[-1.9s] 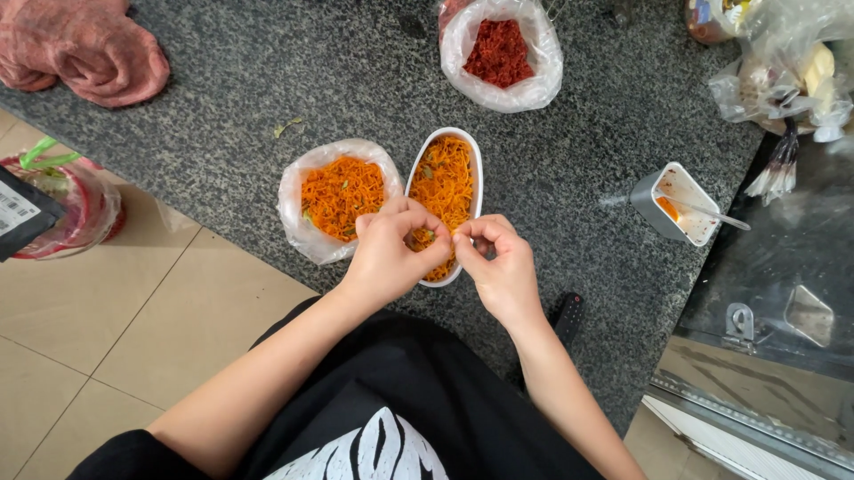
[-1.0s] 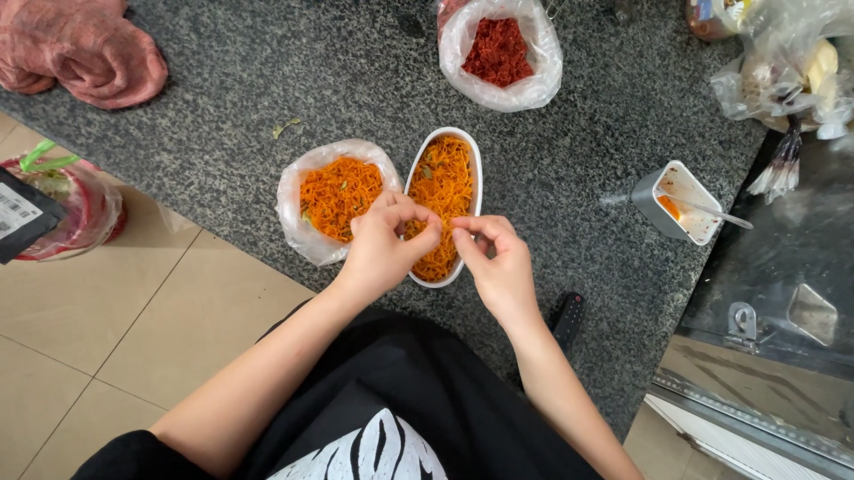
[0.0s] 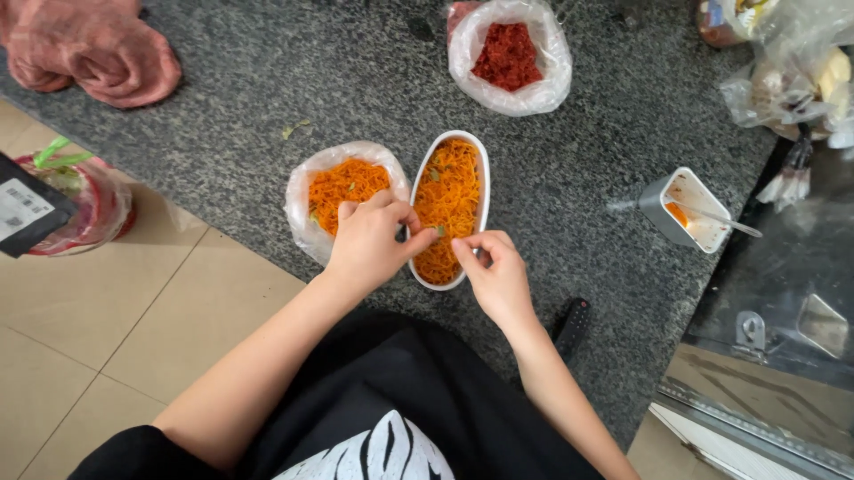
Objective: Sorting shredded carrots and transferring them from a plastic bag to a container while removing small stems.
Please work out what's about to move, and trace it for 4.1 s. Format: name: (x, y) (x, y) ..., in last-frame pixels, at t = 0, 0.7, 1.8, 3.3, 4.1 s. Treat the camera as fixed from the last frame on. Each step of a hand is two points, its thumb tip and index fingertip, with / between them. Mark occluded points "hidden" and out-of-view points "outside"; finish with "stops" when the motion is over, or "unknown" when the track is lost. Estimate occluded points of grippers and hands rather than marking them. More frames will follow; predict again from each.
pinch of shredded carrot: hidden hidden (422, 234) (438, 229) (448, 232)
left hand: (431, 239)/(413, 236) (319, 232)/(318, 220) (415, 233)/(409, 227) (424, 230)/(431, 232) (432, 226)/(438, 233)
right hand: (456, 245)/(462, 247) (456, 249)/(456, 241) (430, 248)/(431, 237) (443, 246)/(444, 224) (481, 234)/(476, 235)

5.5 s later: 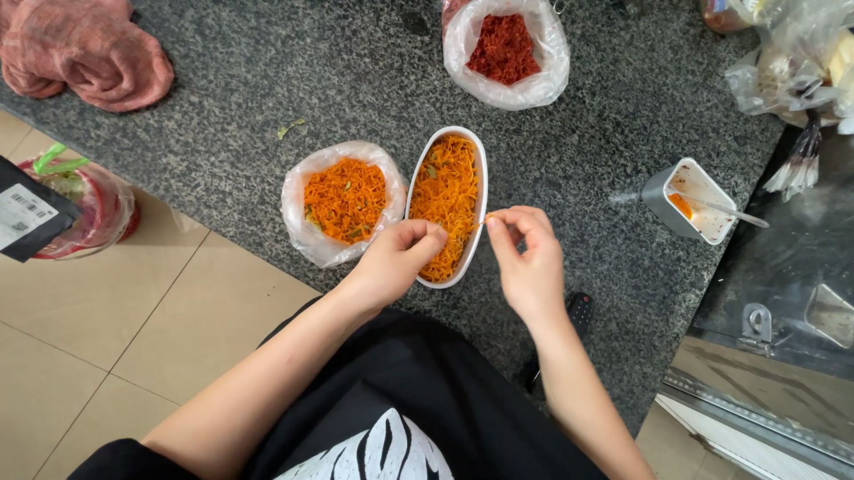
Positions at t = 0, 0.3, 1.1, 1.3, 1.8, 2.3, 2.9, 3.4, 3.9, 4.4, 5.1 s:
pinch of shredded carrot: hidden hidden hidden hidden hidden hidden hidden hidden hidden (345, 215) (444, 232)
left hand: (443, 233)/(449, 247) (444, 236)/(448, 246) (450, 244)/(439, 251) (451, 246)/(447, 241) (360, 214)/(370, 197) (346, 195)/(357, 182) (376, 187)/(368, 170) (345, 201)/(345, 192) (327, 208)/(330, 196) (338, 217)/(330, 209) (436, 238)/(432, 242)
right hand: (491, 224)/(491, 220) (469, 236)/(470, 228) (499, 222)/(493, 222) (475, 236)/(474, 231) (472, 240)/(466, 232) (470, 239)/(460, 238) (462, 252)/(456, 246) (455, 256)/(452, 247) (455, 258)/(451, 248) (454, 258)/(450, 249) (457, 238)/(450, 229)

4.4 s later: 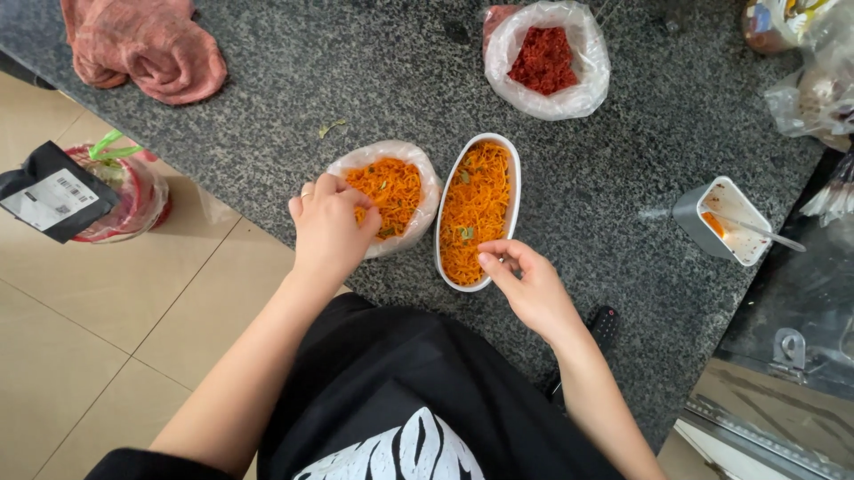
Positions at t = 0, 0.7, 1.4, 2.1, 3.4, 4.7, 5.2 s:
pinch of shredded carrot: (378, 213) (475, 235) (474, 237) (477, 236) (486, 244) hidden hidden
left hand: (372, 215)/(363, 206) (468, 240)/(463, 244) (469, 240)/(465, 245) (471, 241)/(464, 240) (477, 247)/(470, 241) (292, 166)/(278, 137) (298, 158)/(289, 135)
right hand: (483, 261)/(479, 252) (489, 241)/(481, 232) (532, 225)/(520, 233) (508, 234)/(513, 221) (499, 242)/(498, 243) (524, 213)/(530, 211) (496, 209)/(502, 207)

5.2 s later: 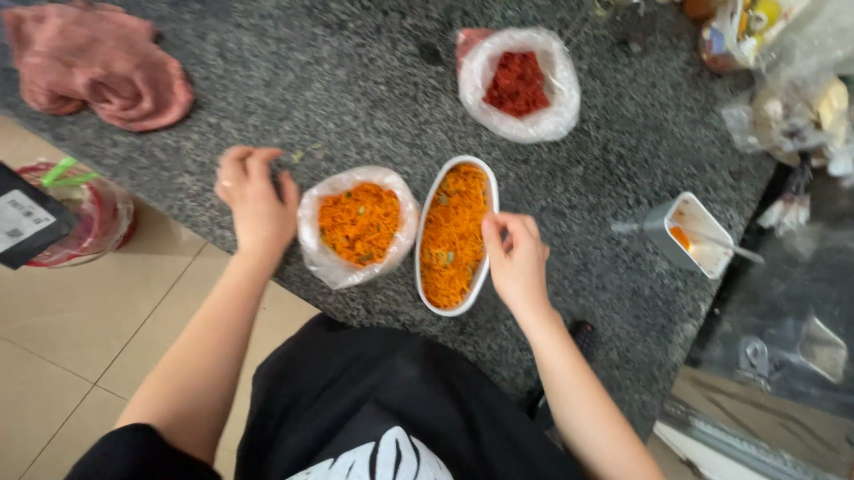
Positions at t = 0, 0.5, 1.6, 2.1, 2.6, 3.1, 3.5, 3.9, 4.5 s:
pinch of shredded carrot: hidden hidden (376, 245) (465, 236) (518, 231) (527, 236) (529, 243) (526, 245) (537, 247)
left hand: (286, 178)/(276, 155) (290, 175)/(274, 156) (298, 173)/(281, 154) (356, 195)/(352, 183) (510, 225)/(505, 225) (522, 239)/(513, 236) (520, 246)/(519, 240) (525, 248)/(521, 246) (530, 253)/(527, 241)
right hand: (485, 225)/(490, 221) (375, 265)/(385, 238) (374, 253)/(385, 243) (471, 241)/(470, 243) (533, 248)/(522, 238) (537, 251)/(530, 235) (536, 254)/(542, 252) (527, 257)/(530, 254) (539, 260)/(545, 257)

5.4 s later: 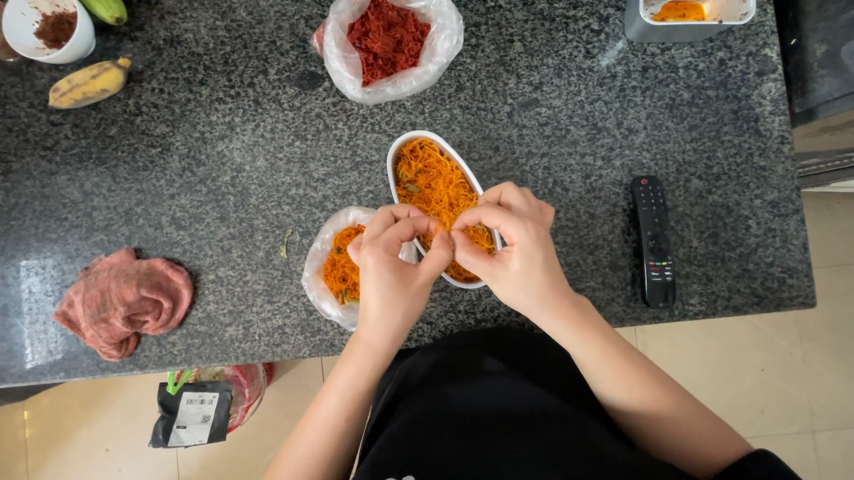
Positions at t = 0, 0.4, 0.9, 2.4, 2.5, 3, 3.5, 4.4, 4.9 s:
pinch of shredded carrot: (450, 231) (451, 222) (450, 235) (417, 206) hidden hidden hidden hidden hidden
left hand: (448, 238)/(438, 233) (439, 233)/(437, 230) (449, 242)/(440, 237) (423, 213)/(418, 215) (430, 206)/(422, 208) (430, 201)/(423, 194) (342, 282)/(335, 267) (338, 290)/(331, 274) (338, 293)/(330, 287)
right hand: (454, 240)/(463, 231) (472, 224)/(471, 219) (458, 239)/(464, 232) (480, 220)/(485, 219) (474, 221)/(481, 220) (462, 247)/(473, 228) (468, 234)/(443, 240) (487, 251)/(455, 243) (441, 202)/(420, 188)

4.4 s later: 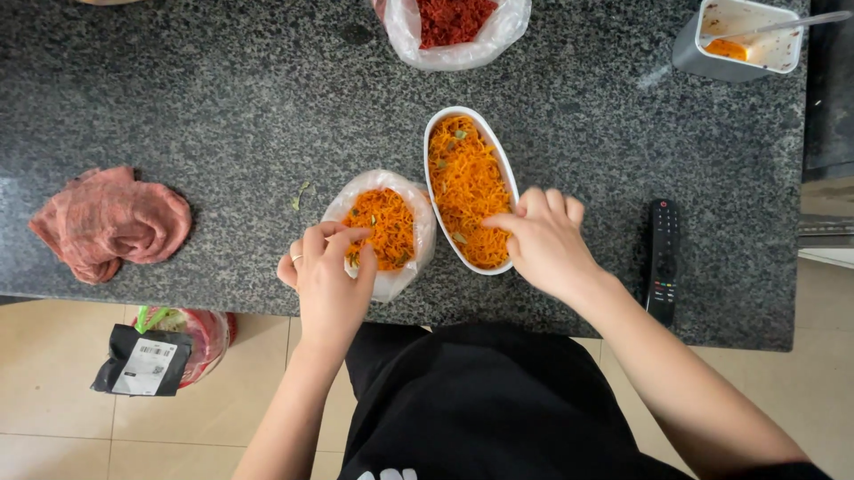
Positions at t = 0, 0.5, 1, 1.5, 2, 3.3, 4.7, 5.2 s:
pinch of shredded carrot: hidden hidden (363, 212) (412, 220) (470, 201) (491, 220) hidden hidden
left hand: (369, 253)/(364, 234) (368, 255)/(360, 248) (365, 225)/(360, 225) (411, 227)/(405, 223) (467, 209)/(461, 201) (483, 231)/(474, 225) (370, 258)/(366, 245) (360, 247)/(360, 248)
right hand: (519, 240)/(487, 227) (482, 184)/(462, 166) (497, 217)/(489, 204) (467, 226)/(466, 216) (500, 215)/(501, 210) (511, 215)/(514, 209) (465, 230)/(465, 218) (445, 243)/(444, 231)

